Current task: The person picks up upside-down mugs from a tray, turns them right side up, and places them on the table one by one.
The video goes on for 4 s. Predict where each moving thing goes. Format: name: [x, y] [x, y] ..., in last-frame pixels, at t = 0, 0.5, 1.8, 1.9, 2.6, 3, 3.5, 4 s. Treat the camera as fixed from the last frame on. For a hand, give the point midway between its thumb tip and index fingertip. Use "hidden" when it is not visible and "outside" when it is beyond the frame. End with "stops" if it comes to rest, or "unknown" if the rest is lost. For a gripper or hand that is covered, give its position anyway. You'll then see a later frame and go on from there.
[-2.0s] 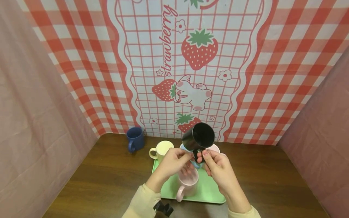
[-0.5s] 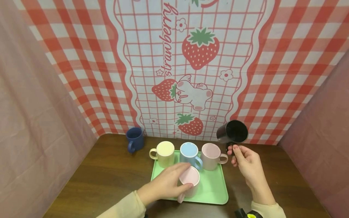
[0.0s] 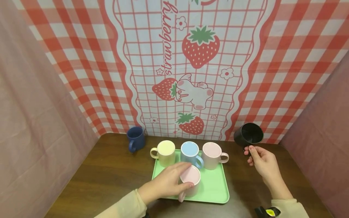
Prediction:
black mug: [249, 136] [252, 141] [247, 143] stops
right hand: [249, 147] [253, 150] [252, 151] [252, 151] [252, 151] [254, 151] [247, 148] [228, 155]

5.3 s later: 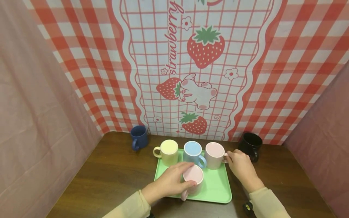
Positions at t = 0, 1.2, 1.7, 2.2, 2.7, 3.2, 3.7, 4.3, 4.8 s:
pink mug: [214, 156] [224, 146] [227, 140] [227, 136] [232, 140] [229, 139] [225, 139] [218, 139] [212, 138]
left hand: [198, 172] [198, 172] [198, 172] [198, 172] [198, 172] [198, 172] [199, 172] [203, 150] [211, 151]
right hand: [229, 155] [241, 146] [241, 144] [230, 146] [226, 152] [225, 152] [221, 152] [214, 153] [209, 154]

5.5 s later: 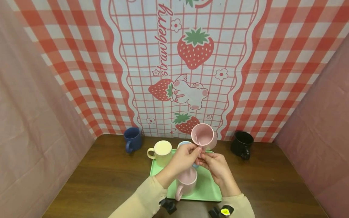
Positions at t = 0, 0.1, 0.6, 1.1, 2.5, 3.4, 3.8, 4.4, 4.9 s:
pink mug: [204, 137] [203, 137] [203, 136] [202, 137] [163, 121] [152, 130] [153, 134] [152, 137] [151, 137]
left hand: [205, 151] [205, 152] [204, 153] [201, 153] [164, 130] [153, 137] [153, 140] [152, 144] [150, 145]
right hand: [201, 153] [201, 154] [200, 154] [198, 156] [188, 173] stops

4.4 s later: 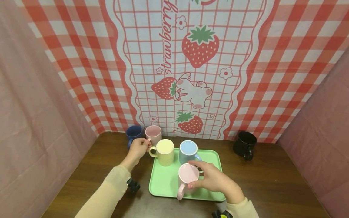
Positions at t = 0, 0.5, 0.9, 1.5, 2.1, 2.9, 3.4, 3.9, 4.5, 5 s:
left hand: [154, 142] [152, 144] [151, 145] [156, 151] [157, 151] [157, 153] [157, 154] [158, 156] [160, 159] [161, 159]

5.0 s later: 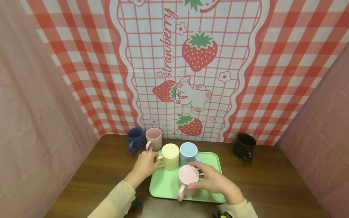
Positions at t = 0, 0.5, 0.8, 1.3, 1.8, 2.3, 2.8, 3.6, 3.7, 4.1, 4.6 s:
yellow mug: [171, 157] [170, 157] [170, 157] [169, 156] [167, 152] [168, 140] [172, 136] [183, 136] [185, 137] [189, 139] [191, 140]
left hand: [161, 160] [162, 160] [162, 160] [159, 157] [154, 150] [161, 144] [174, 146] [188, 151] [190, 152] [194, 155] [195, 156]
right hand: [191, 174] [191, 174] [191, 174] [191, 174] [191, 174] [191, 174] [191, 174] [198, 155] [198, 153] [196, 154] [193, 156]

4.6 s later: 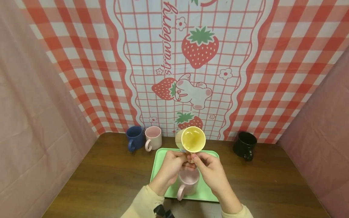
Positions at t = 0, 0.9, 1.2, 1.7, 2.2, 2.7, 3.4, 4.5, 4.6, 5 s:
yellow mug: [191, 139] [191, 140] [192, 139] [193, 139] [201, 137] [214, 135] [222, 138] [223, 139] [223, 139] [219, 140]
left hand: [196, 156] [198, 157] [201, 158] [201, 160] [196, 159] [197, 169] [196, 174] stops
right hand: [193, 156] [194, 157] [196, 155] [199, 154] [207, 151] [218, 147] [226, 147] [227, 145] [226, 145] [223, 146]

